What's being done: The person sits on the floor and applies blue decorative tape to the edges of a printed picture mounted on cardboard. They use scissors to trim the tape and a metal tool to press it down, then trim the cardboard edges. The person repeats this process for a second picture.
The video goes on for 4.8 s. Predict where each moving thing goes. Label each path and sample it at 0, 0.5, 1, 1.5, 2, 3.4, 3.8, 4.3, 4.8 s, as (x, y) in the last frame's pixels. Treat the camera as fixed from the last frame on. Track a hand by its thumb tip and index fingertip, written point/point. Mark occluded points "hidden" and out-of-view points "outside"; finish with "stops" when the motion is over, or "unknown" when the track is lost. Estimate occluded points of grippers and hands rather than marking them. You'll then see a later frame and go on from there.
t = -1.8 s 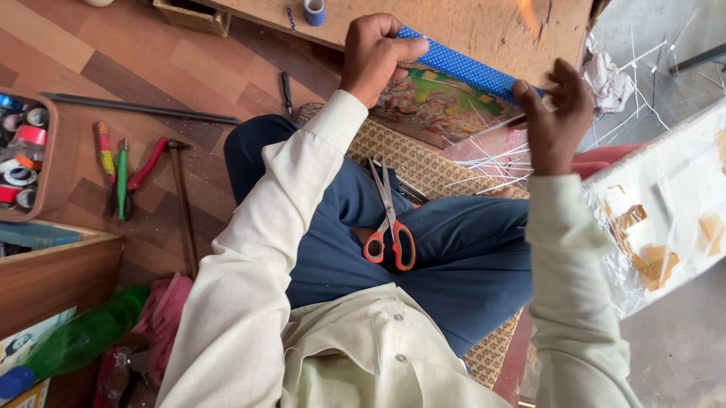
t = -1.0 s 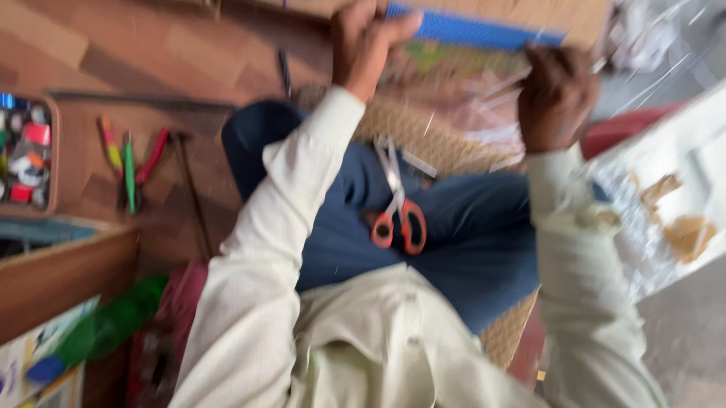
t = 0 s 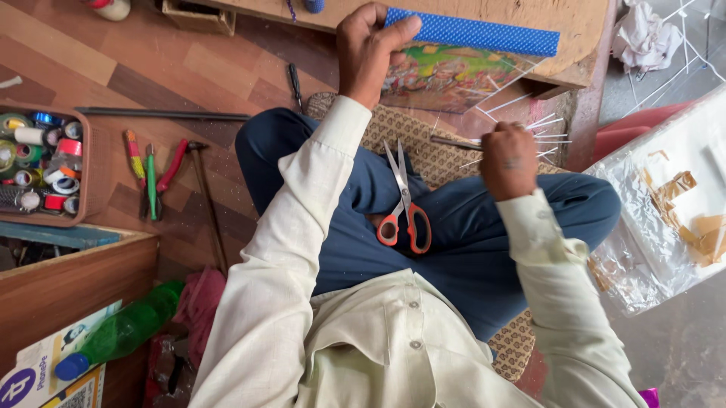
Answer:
printed picture on cardboard: (459, 68) (476, 80) (481, 80) (481, 80) (477, 79) (478, 73) (477, 73) (472, 72) (480, 71)
metal stapler: (467, 143) (570, 148) (579, 136) (550, 151) (522, 132) (514, 133) (506, 131) (497, 124) (449, 187)
left hand: (412, 18)/(403, 26) (425, 46)/(418, 44) (422, 62)/(423, 65) (424, 62)/(419, 78) (425, 56)/(422, 66) (428, 54)/(421, 71) (428, 54)/(421, 69) (425, 55)/(410, 78) (422, 50)/(414, 71)
right hand: (490, 154)/(487, 149) (604, 119)/(547, 128) (594, 134)/(567, 125) (543, 124)/(545, 96) (514, 104)/(517, 76) (511, 103)/(518, 79) (503, 105)/(507, 78) (495, 92)/(502, 72) (452, 178)/(446, 166)

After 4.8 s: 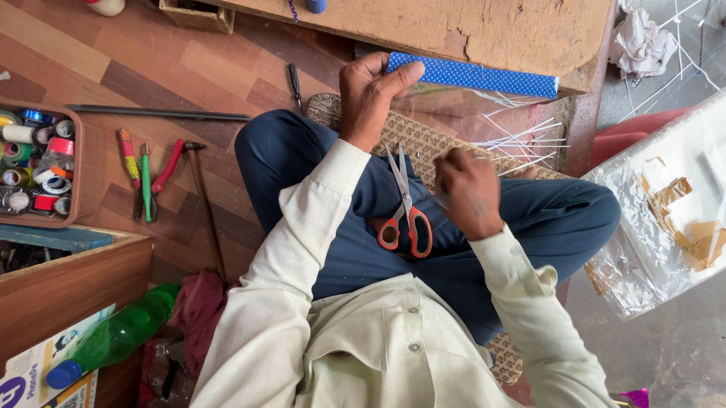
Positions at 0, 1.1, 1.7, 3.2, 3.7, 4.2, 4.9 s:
printed picture on cardboard: (471, 86) (449, 81) (436, 88) (498, 100) (479, 97) (478, 93) (465, 94)
metal stapler: (440, 195) (424, 177) stops
left hand: (416, 64)/(408, 84) (418, 47)/(412, 56) (414, 48)/(415, 49) (512, 67)/(489, 68) (504, 57)/(482, 34) (466, 65)/(464, 56) (426, 67)/(415, 71)
right hand: (443, 186)/(437, 174) (449, 48)/(462, 61) (444, 72)/(444, 73) (559, 75)/(558, 82) (558, 87)/(586, 61) (509, 80)/(504, 68) (538, 90)/(537, 82)

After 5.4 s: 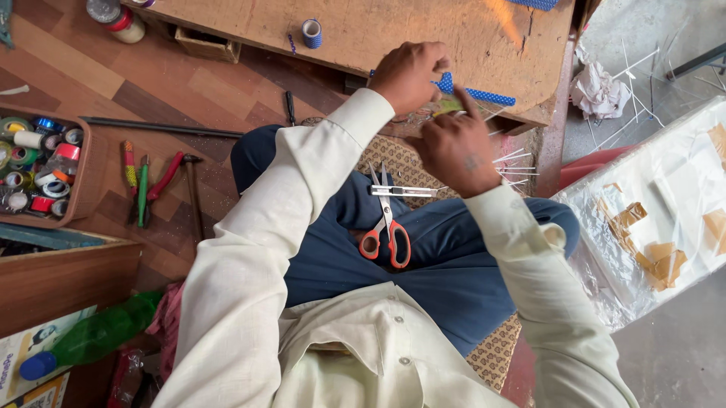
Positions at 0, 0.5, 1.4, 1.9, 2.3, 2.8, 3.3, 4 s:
printed picture on cardboard: (445, 104) (436, 100) (433, 107) (429, 104) (430, 105) (437, 108) (446, 105) (445, 104)
left hand: (439, 91)/(441, 69) (430, 81)/(440, 70) (445, 77)/(437, 78) (446, 68)/(431, 64) (432, 52)/(427, 52) (438, 81)/(435, 76) (443, 85)/(440, 73) (441, 86)/(439, 74)
right hand: (411, 139)/(433, 142) (390, 141)/(409, 133) (403, 132)/(414, 132) (443, 93)/(450, 77) (440, 95)/(445, 82) (452, 94)/(462, 87) (516, 109)/(520, 100) (488, 94)/(517, 73)

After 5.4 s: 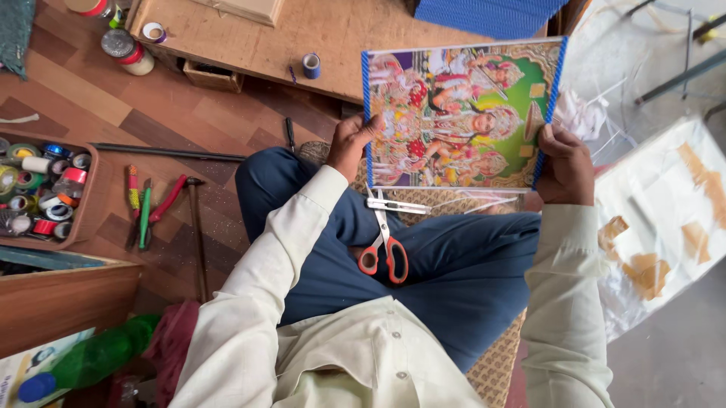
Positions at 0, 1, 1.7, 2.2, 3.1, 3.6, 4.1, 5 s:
printed picture on cardboard: (459, 117) (450, 138) (453, 128) (490, 137) (383, 101) (381, 93) stops
orange-handled scissors: (383, 232) (383, 232) (383, 232) (383, 232) (388, 244) (389, 242) (423, 225) (417, 225)
left hand: (383, 113)/(389, 123) (393, 114)/(397, 112) (404, 107)/(408, 106) (436, 151)/(419, 127) (393, 153)/(401, 141) (397, 157)/(399, 136) (406, 158)/(408, 132) (405, 158)/(411, 138)
right hand: (545, 126)/(534, 117) (497, 205)/(516, 162) (497, 191)/(555, 159) (490, 168)/(488, 154) (398, 254)/(403, 246) (415, 244)/(393, 247) (459, 254)/(425, 220) (424, 251)/(425, 220)

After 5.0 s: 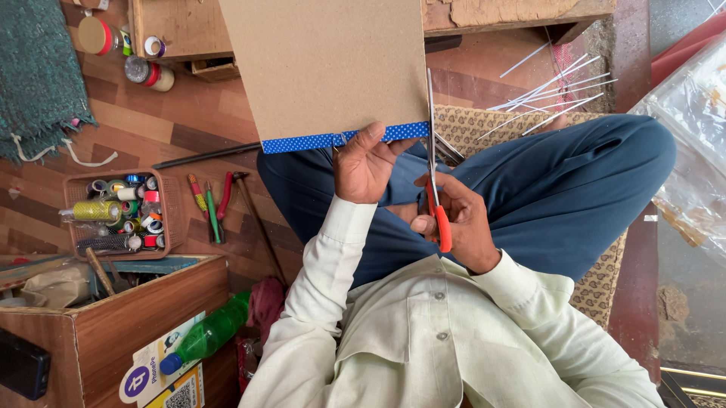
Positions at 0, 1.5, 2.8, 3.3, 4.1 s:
printed picture on cardboard: (331, 62) (350, 55) (336, 30) outside (458, 100)
orange-handled scissors: (433, 179) (440, 169) (428, 191) (431, 194) (429, 188)
left hand: (376, 128)/(381, 101) (389, 135)/(393, 108) (370, 114)/(361, 96) (358, 101)/(354, 88) (382, 143)/(391, 125)
right hand: (412, 224)/(416, 186) (417, 208)/(421, 177) (419, 234)/(430, 194) (416, 237)/(416, 185) (517, 99)/(496, 74)

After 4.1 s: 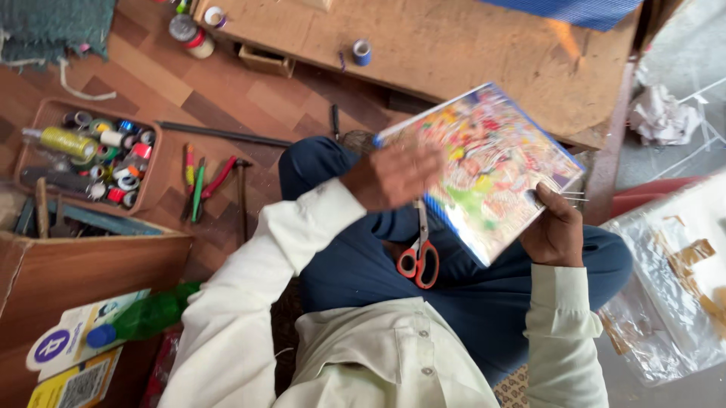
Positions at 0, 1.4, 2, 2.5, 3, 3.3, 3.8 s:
printed picture on cardboard: (482, 170) (472, 84) stops
roll of blue polka-dot tape: (362, 52) (462, 139) (446, 129) (393, 88) (399, 81) (400, 81) (398, 89)
left hand: (424, 181)/(440, 169) (453, 160)/(452, 148) (450, 147)/(440, 138) (401, 105)/(387, 96) (406, 97)/(399, 93) (406, 97)/(399, 93) (406, 106)/(399, 99)
right hand: (543, 185)/(526, 160) (468, 153)/(468, 141) (502, 134)/(502, 139) (537, 122)/(533, 129) (539, 119)/(534, 126) (539, 118)/(534, 125) (538, 119)/(549, 121)

